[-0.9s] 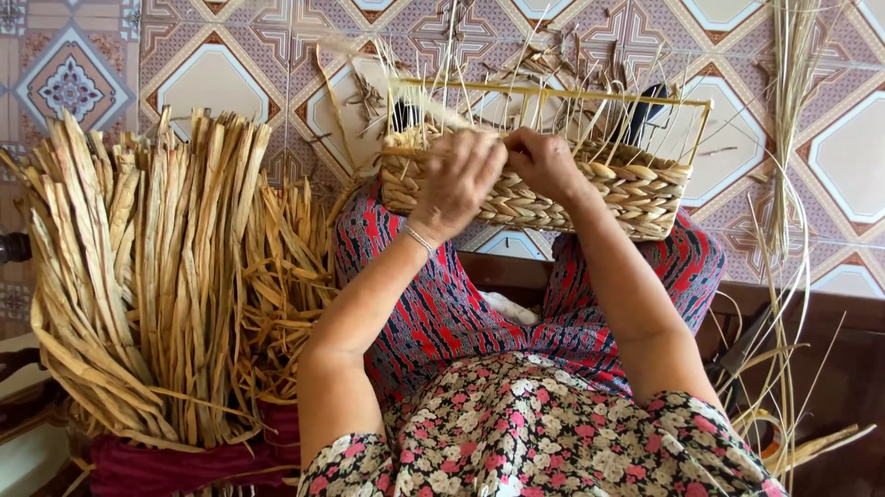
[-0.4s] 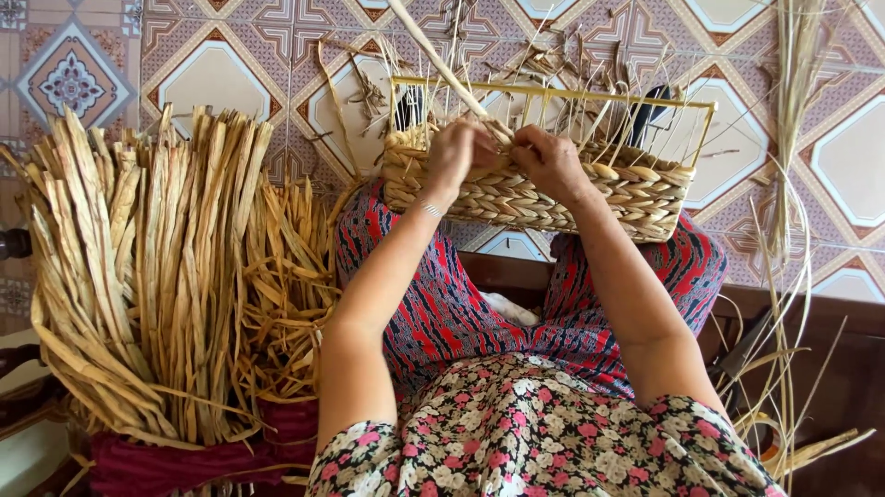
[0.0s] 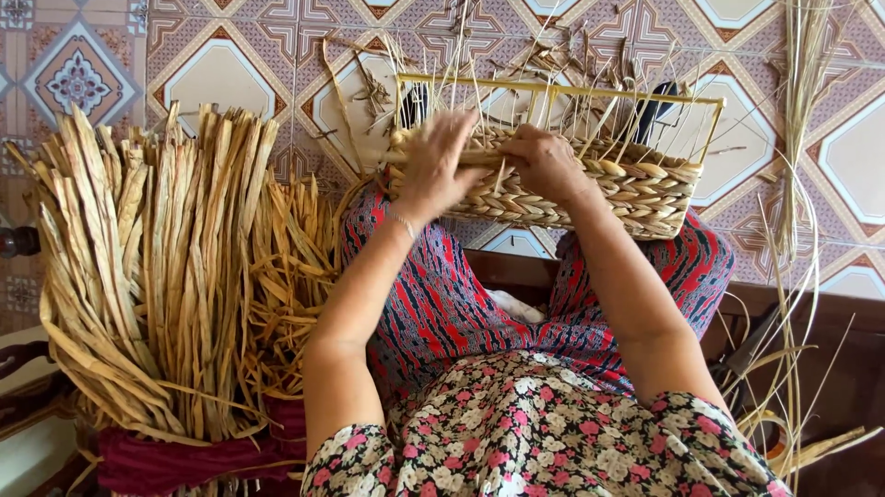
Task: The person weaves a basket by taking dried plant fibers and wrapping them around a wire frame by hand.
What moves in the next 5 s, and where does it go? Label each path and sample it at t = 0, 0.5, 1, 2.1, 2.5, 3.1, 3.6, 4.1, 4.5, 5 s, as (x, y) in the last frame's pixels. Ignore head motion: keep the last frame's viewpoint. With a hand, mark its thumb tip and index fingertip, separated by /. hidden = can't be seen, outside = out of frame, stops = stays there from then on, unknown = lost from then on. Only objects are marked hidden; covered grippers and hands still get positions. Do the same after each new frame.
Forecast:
long tan dried fiber strand: hidden hidden hidden hidden hidden hidden (316, 98) (327, 219) stops
left hand: (480, 162)/(478, 139) (451, 169)/(445, 175) (440, 157)/(444, 153) (458, 150)/(460, 131) (437, 156)/(427, 155) (275, 148)/(275, 145) (298, 111)/(296, 103) (483, 148)/(474, 148) (493, 148)/(483, 142) (458, 185)/(450, 167)
right hand: (507, 152)/(502, 150) (505, 137)/(514, 126) (496, 154)/(492, 144) (494, 148)/(492, 150) (496, 136)/(495, 140) (498, 150)/(504, 144) (500, 148)/(504, 143) (497, 163)/(502, 160) (498, 160)/(502, 157) (494, 139)/(498, 130)

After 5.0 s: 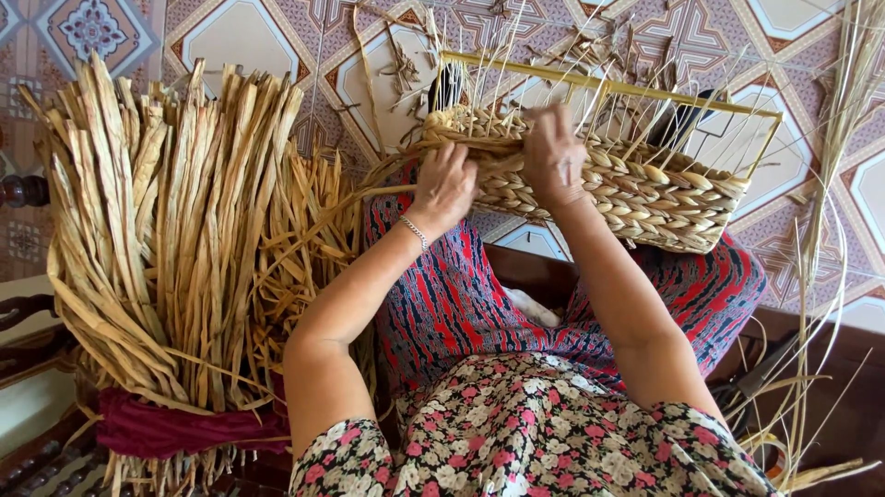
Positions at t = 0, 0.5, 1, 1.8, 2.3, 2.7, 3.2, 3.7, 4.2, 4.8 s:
long tan dried fiber strand: (353, 200) (351, 198) (356, 198) (341, 208) (335, 220) (336, 220) (340, 212) (352, 196) (425, 210) (441, 248)
left hand: (484, 180)/(477, 161) (484, 127)/(488, 117) (504, 144)/(505, 145) (462, 144)/(448, 139) (460, 151)/(434, 155) (460, 153)/(433, 155) (458, 157)/(432, 160) (457, 159)/(430, 161) (460, 167)/(437, 173) (479, 191)/(459, 192)
right hand: (527, 136)/(531, 127) (517, 142)/(517, 136) (523, 138)/(523, 130) (517, 126)/(514, 138) (501, 76)/(523, 42) (502, 71)/(512, 76) (503, 70)/(514, 72) (637, 132)/(649, 124) (718, 157)/(742, 147) (668, 163)/(682, 153)

